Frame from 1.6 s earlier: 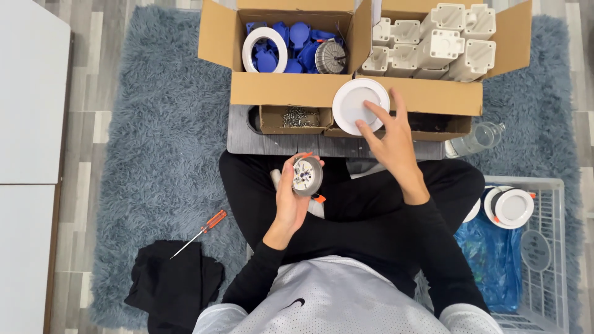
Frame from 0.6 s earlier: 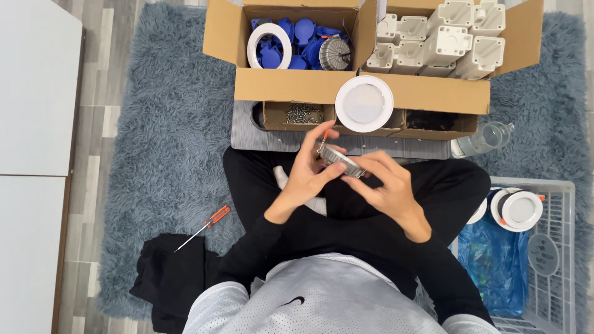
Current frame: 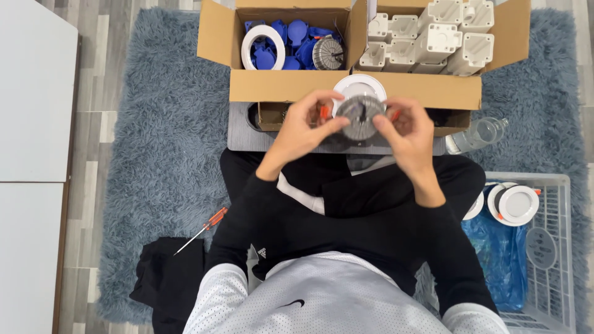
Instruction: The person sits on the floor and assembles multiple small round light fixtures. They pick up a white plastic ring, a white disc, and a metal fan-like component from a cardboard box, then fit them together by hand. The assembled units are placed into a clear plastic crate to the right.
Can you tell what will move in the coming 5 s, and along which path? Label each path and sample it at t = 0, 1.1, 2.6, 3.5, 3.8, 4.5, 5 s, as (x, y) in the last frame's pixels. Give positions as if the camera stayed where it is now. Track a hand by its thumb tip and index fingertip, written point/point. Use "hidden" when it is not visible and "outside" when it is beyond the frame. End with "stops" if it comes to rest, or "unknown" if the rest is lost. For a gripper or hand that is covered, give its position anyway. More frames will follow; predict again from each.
white round light cover (ring with disc): (359, 95) (359, 95) (366, 110) (365, 188) (359, 197) (353, 217) (359, 223)
finned metal light housing with orange clips: (359, 118) (357, 97) (363, 106) (351, 186) (349, 193) (344, 212) (350, 217)
left hand: (347, 124)/(342, 96) (351, 94)/(348, 82) (362, 123)/(375, 81) (361, 210)/(364, 166) (357, 210)/(361, 172) (345, 222)/(357, 196) (349, 223)/(362, 197)
right hand: (374, 116)/(386, 101) (368, 95)/(368, 81) (369, 97)/(369, 91) (347, 220)/(379, 143) (342, 228)/(368, 155) (337, 246)/(364, 182) (354, 256)/(373, 187)

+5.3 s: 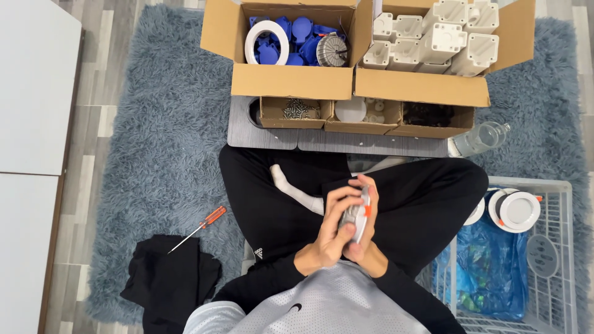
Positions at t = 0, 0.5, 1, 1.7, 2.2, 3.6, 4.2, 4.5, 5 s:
white round light cover (ring with disc): (362, 214) (344, 197) (357, 200) (526, 216) (478, 216) (476, 207) stops
finned metal light housing with orange clips: (352, 214) (333, 196) hidden hidden hidden hidden hidden hidden hidden
white plastic ring: (266, 44) (266, 44) (266, 44) (266, 44) (266, 44) (268, 44) (266, 40) (260, 32) (299, 51)
left hand: (351, 224)/(362, 197) (336, 195)/(345, 173) (333, 192)/(350, 176) (315, 182)/(313, 175) (296, 169)/(299, 167) (296, 58)/(275, 36) (287, 53)/(287, 20) (283, 40)/(283, 18) (288, 69)/(276, 43)
right hand: (356, 248)/(374, 183) (336, 223)/(360, 165) (376, 196)/(370, 186) (544, 225)/(547, 218) (489, 218)/(489, 219) (350, 129)/(353, 115) (321, 113)/(333, 121) (323, 114)/(342, 128) (363, 116)/(360, 110)

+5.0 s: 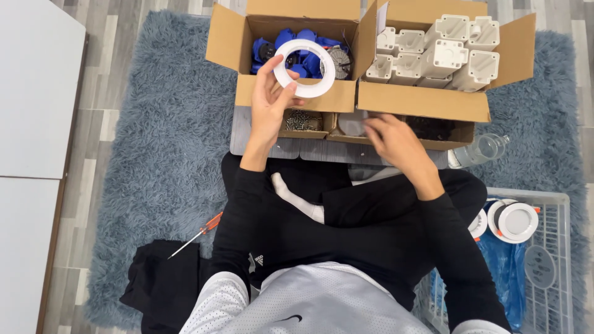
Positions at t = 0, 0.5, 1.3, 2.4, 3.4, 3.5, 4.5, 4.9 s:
white plastic ring: (304, 68) (318, 88) (341, 97) (359, 117) (356, 105) (357, 108) stops
white diffuser disc: (353, 123) (350, 123) (380, 108) (359, 118) (356, 106) (357, 108) stops
finned metal light housing with black wire: (339, 63) (339, 63) (339, 63) (339, 63) (339, 63) (339, 63) (336, 64) (336, 41)
left hand: (294, 85)/(282, 58) (305, 105)/(294, 75) (325, 117)/(313, 80) (350, 122)/(342, 91) (342, 101)/(344, 80) (342, 103)/(345, 86) (344, 80)/(334, 49) (349, 54)/(336, 25)
right hand: (367, 129)/(363, 122) (328, 135)/(342, 139) (390, 109)/(410, 76) (362, 116)/(379, 89) (370, 104)/(380, 84) (370, 103)/(378, 87) (373, 113)/(377, 102) (376, 109)/(378, 98)

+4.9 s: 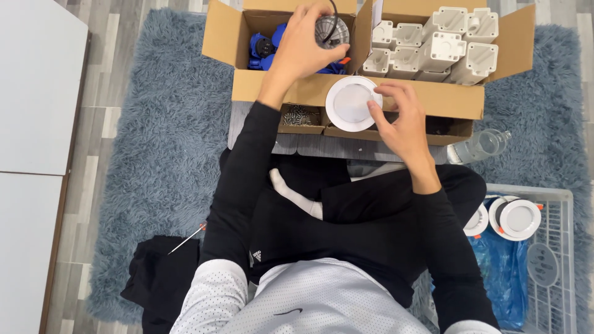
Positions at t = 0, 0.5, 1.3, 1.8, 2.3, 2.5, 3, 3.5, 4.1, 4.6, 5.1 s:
white plastic ring: (354, 103) (349, 113) (349, 113) (349, 113) (349, 113) (349, 113) (349, 113) (349, 113) (360, 112) (366, 117) (371, 190)
white diffuser disc: (354, 103) (349, 118) (349, 118) (349, 118) hidden hidden hidden hidden hidden hidden hidden
finned metal light housing with black wire: (331, 33) (352, 91) (367, 95) (363, 94) (353, 101) (352, 102) (351, 104) (354, 103) (357, 107) (361, 109) (355, 183)
left hand: (345, 46)/(332, 17) (368, 104)/(347, 77) (354, 88)/(359, 73) (353, 88)/(358, 74) (346, 94)/(348, 82) (346, 95)/(347, 84) (345, 97)/(344, 86) (345, 98)/(344, 85) (349, 123)/(369, 91) (353, 130)/(369, 89) (361, 207)/(367, 158)
right hand: (371, 102)/(374, 91) (358, 110)/(371, 93) (390, 89)/(389, 75) (383, 93)/(382, 74) (367, 103)/(368, 84) (365, 104)/(367, 85) (363, 107)/(364, 87) (354, 118)/(366, 90) (355, 119)/(365, 93) (358, 123)/(369, 93) (346, 221)/(382, 155)

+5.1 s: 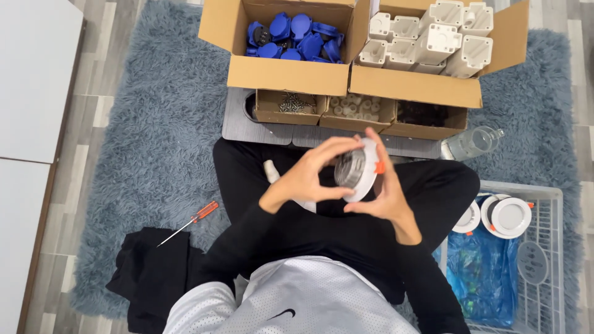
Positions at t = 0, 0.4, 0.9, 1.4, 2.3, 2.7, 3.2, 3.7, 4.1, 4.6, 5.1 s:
white plastic ring: (366, 170) (355, 195) (351, 193) (352, 200) (345, 204) (345, 204) (450, 199) (492, 225) (470, 214) stops
white diffuser disc: hidden hidden hidden hidden hidden (347, 204) (450, 199) (492, 225) (470, 214) stops
finned metal light housing with black wire: (350, 170) (343, 195) (341, 194) (342, 201) (335, 203) (334, 201) hidden hidden hidden hidden hidden
left hand: (355, 196)/(362, 146) (346, 219)/(355, 177) (347, 215)/(351, 176) (348, 224)/(346, 178) (343, 220)/(345, 182) (337, 202)/(342, 185) (345, 203)/(352, 191) (346, 215)/(350, 203) (316, 198)/(318, 191) (113, 196)/(117, 210) (68, 229)/(73, 246)
right hand: (340, 211)/(378, 143) (339, 237)/(367, 167) (348, 229)/(362, 163) (355, 241)/(364, 176) (362, 212)/(355, 171) (354, 202)/(357, 182) (454, 207)/(470, 196) (497, 234)/(503, 235) (471, 218)/(480, 216) (574, 242)/(574, 263) (576, 270)/(578, 290)

